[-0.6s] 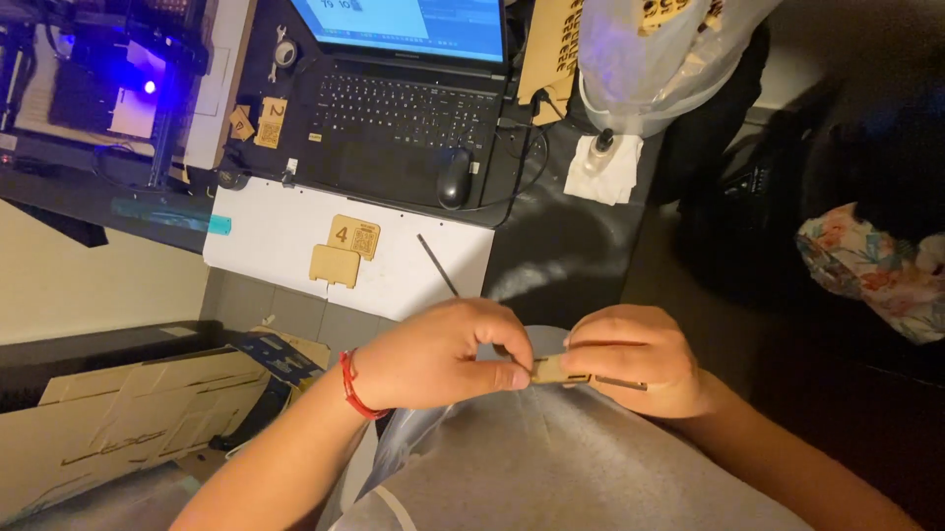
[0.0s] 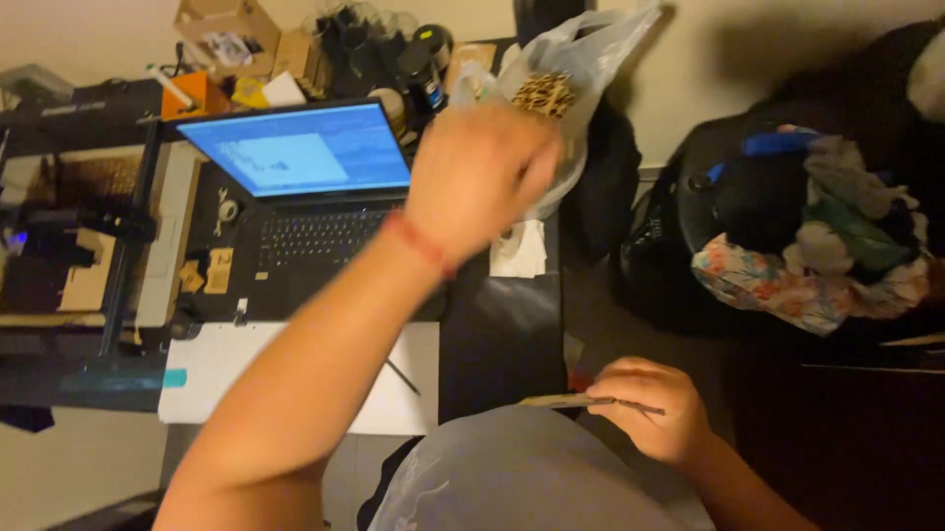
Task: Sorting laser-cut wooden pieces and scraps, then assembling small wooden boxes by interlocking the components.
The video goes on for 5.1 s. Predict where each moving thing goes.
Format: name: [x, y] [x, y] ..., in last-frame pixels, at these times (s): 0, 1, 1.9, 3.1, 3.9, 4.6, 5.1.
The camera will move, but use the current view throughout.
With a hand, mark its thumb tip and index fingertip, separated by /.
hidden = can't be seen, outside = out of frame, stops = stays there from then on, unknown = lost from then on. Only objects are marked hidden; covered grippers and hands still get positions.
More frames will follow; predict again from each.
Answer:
narrow slotted wooden piece: [591, 403] [576, 345] [409, 414] [341, 394] [303, 413] [460, 519] outside
plain tabbed wooden panel: hidden [289, 390] [291, 371] [194, 412] [244, 423] [456, 487] outside
left hand: [535, 149]/[527, 175] [281, 408]/[288, 397] [287, 397]/[286, 353] [199, 397]/[229, 378] [187, 425]/[207, 398] [197, 428]/[192, 437] [334, 433]/[331, 454]
right hand: [584, 407]/[587, 394] [576, 325]/[571, 321] [407, 388]/[411, 367] [342, 403]/[342, 386] [286, 415]/[299, 395] [437, 500]/[463, 493] outside

